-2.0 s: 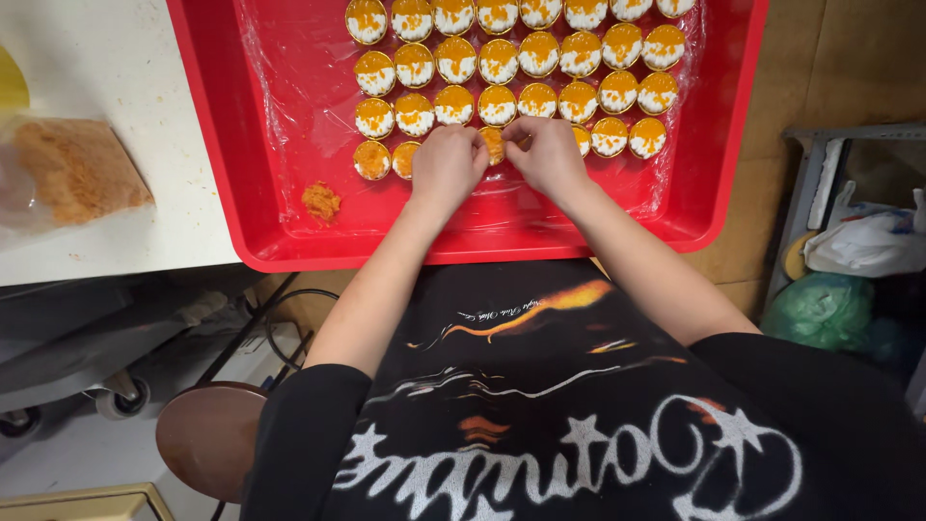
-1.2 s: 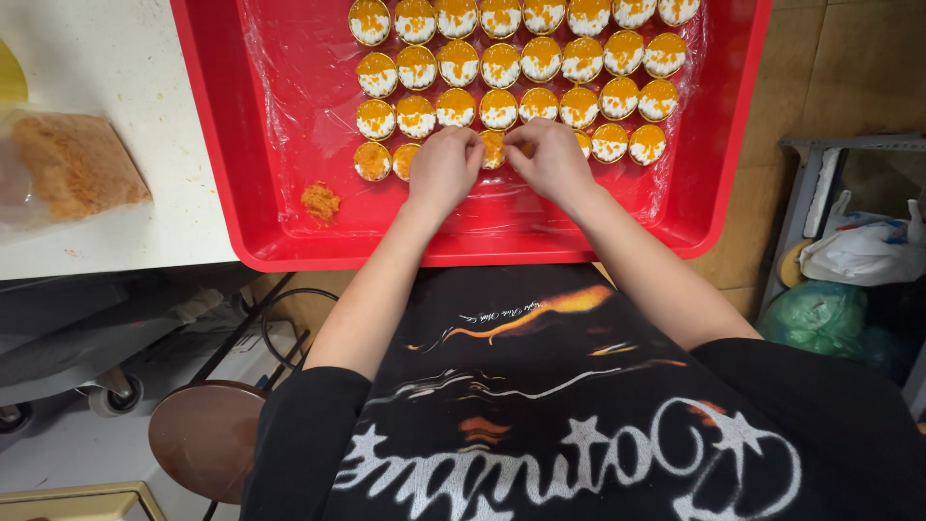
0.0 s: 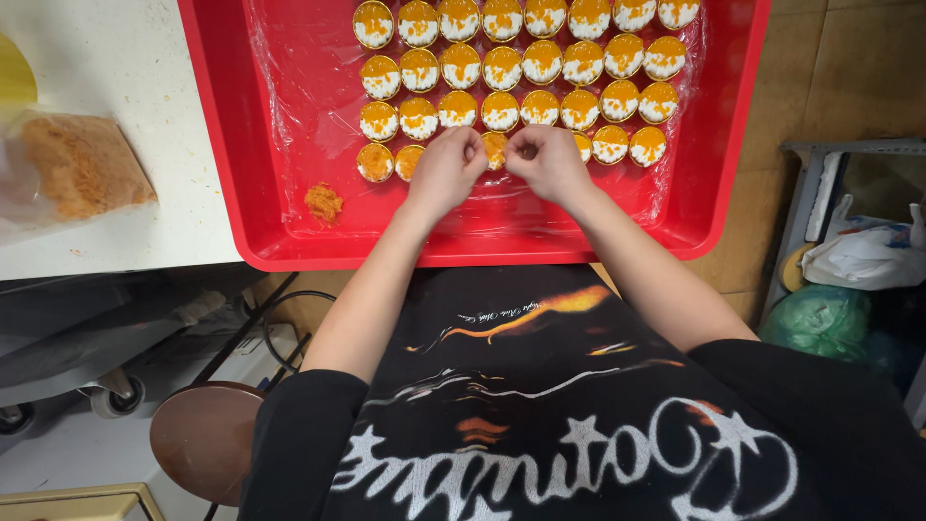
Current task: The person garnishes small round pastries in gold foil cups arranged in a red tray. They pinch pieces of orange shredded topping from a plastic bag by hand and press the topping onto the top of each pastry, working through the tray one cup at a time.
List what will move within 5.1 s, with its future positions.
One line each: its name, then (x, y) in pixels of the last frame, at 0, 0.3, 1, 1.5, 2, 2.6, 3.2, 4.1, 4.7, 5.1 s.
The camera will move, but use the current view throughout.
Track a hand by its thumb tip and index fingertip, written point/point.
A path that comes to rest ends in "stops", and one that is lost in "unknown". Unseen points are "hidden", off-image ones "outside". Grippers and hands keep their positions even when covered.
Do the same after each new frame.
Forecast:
clump of orange shredded topping: (324, 203) (324, 203) (324, 203) (324, 203) (324, 203) (353, 189) hidden hidden (361, 203) (355, 190)
left hand: (485, 153)/(477, 151) (493, 156)/(488, 155) (486, 160)/(480, 155) (484, 168)/(491, 156) (373, 149)/(373, 135) (362, 189)/(356, 175) (360, 198)/(375, 170) (376, 187)/(375, 169) stops
right hand: (507, 156)/(511, 154) (501, 156)/(506, 154) (504, 157)/(507, 153) (518, 162)/(509, 152) (535, 157)/(529, 147) (406, 192)/(403, 183) (391, 189)/(392, 183) (393, 199)/(402, 194) (385, 188)/(389, 182) (410, 182)/(410, 183)

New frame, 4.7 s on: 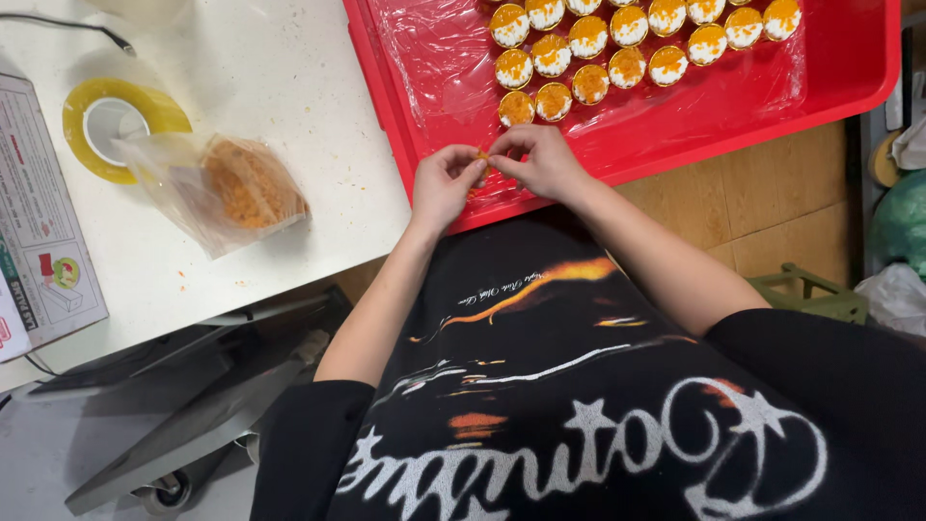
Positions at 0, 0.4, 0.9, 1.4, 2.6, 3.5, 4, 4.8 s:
clump of orange shredded topping: (477, 178) (467, 168) (445, 180) stops
pinch of orange shredded topping: (485, 156) (505, 150) (515, 151) (568, 159) (595, 118) (594, 109) (592, 100) (593, 99)
left hand: (482, 161)/(482, 156) (479, 167)/(474, 157) (511, 156)/(507, 156) (562, 161)/(560, 163) (591, 124)/(589, 126) (589, 116)/(584, 114) (591, 99)/(582, 102) (589, 103)/(580, 105)
right hand: (493, 161)/(494, 155) (515, 148)/(515, 150) (523, 152)/(520, 153) (573, 151)/(570, 153) (610, 117)/(605, 118) (611, 112)/(611, 112) (598, 103)/(600, 103) (601, 103)/(603, 103)

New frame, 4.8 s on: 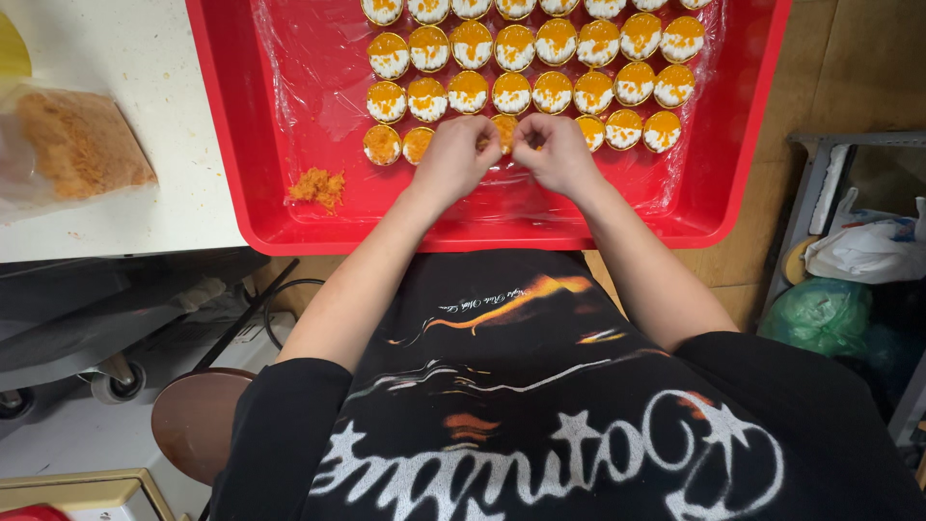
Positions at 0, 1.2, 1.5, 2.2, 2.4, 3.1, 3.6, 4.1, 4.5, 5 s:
left hand: (497, 145)/(490, 142) (487, 139)/(483, 134) (489, 136)/(485, 135) (480, 137)/(475, 135) (478, 143)/(473, 140) (494, 146)/(495, 143) (484, 155)/(483, 157) (474, 158)/(474, 157) (477, 160)/(477, 158) (480, 163)/(480, 159)
right hand: (515, 146)/(519, 145) (513, 148)/(506, 136) (499, 137)/(505, 129) (509, 131)/(511, 129) (507, 133)/(510, 132) (506, 146)/(501, 134) (517, 136)/(519, 137) (519, 124)/(525, 123) (531, 129)/(521, 121) (534, 145)/(523, 124)

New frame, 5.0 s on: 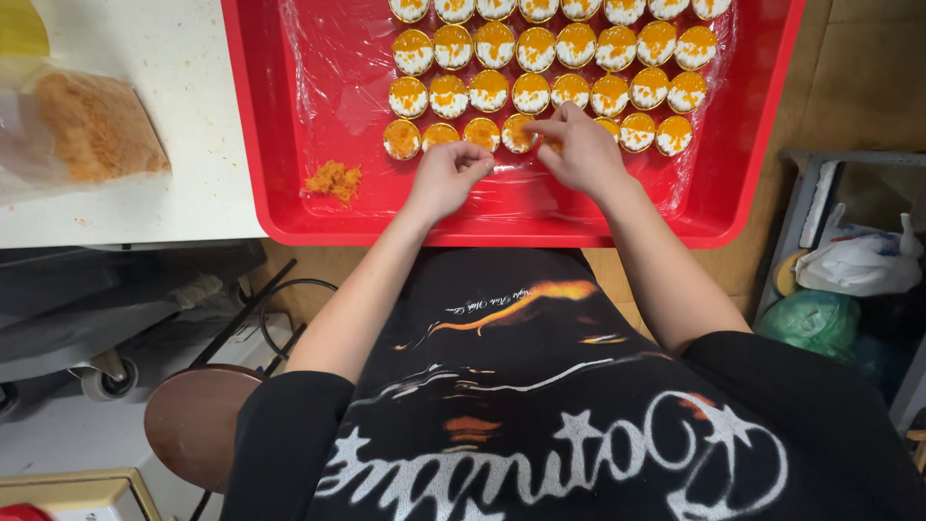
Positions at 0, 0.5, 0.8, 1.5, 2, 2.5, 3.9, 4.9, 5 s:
left hand: (489, 164)/(489, 161) (482, 167)/(480, 164) (478, 171)/(478, 168) (481, 170)/(480, 166) (483, 171)/(485, 166) (481, 172)/(484, 169) (499, 171)/(492, 172) (496, 140)/(494, 134) (494, 141)/(492, 136)
right hand: (543, 149)/(532, 127) (534, 156)/(513, 132) (546, 147)/(533, 126) (542, 147)/(527, 115) (534, 162)/(523, 131) (542, 151)/(535, 123) (526, 166)/(531, 165) (524, 139)/(527, 137) (531, 138)/(533, 135)

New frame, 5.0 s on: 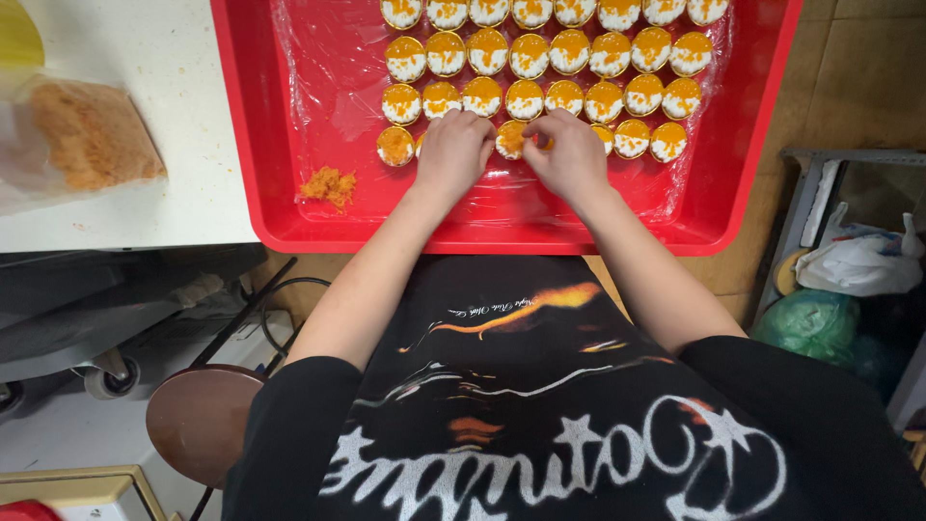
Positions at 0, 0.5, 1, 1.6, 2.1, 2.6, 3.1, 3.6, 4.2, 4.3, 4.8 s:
pinch of orange shredded topping: hidden hidden hidden (411, 169) (464, 182) (548, 187) (566, 179) (538, 185) (535, 180) stops
left hand: (491, 143)/(489, 138) (433, 162)/(434, 153) (307, 148)/(303, 133) (384, 163)/(390, 149) (449, 179)/(456, 172) (537, 187)/(537, 182) (565, 192)/(567, 179) (536, 195)/(539, 184) (532, 181)/(537, 181) stops
right hand: (527, 141)/(529, 137) (533, 150)/(525, 142) (402, 195)/(398, 179) (411, 175)/(410, 170) (479, 183)/(471, 178) (564, 180)/(555, 172) (578, 182)/(572, 173) (555, 193)/(548, 184) (553, 181)/(547, 180) stops

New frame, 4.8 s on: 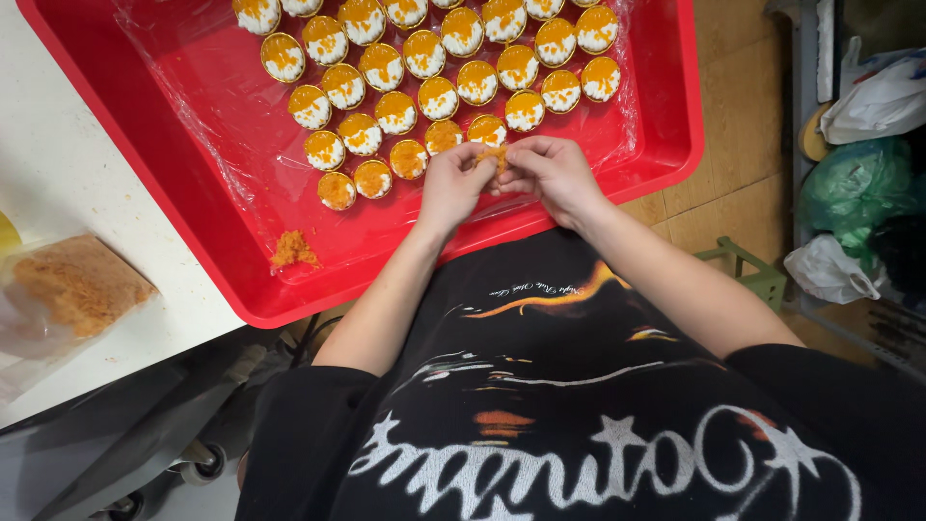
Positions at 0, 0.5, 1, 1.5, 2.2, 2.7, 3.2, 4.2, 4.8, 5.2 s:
pinch of orange shredded topping: (495, 153) (502, 148) (498, 140) (499, 141) (499, 143) (489, 138) stops
left hand: (493, 159)/(499, 159) (494, 152)/(505, 157) (497, 149)/(504, 145) (486, 147)/(499, 137) (488, 147)/(492, 148) (482, 139)/(479, 139) (484, 135)/(478, 134) (478, 138)/(479, 122) (490, 131)/(484, 125) (482, 138)/(478, 134)
right hand: (515, 151)/(508, 154) (514, 151)/(507, 151) (515, 143)/(510, 141) (512, 144)/(510, 137) (511, 147)/(511, 139) (498, 138)/(502, 137) (504, 129)/(507, 124) (507, 133)/(510, 118) (505, 127)/(510, 126) (510, 126)/(516, 125)

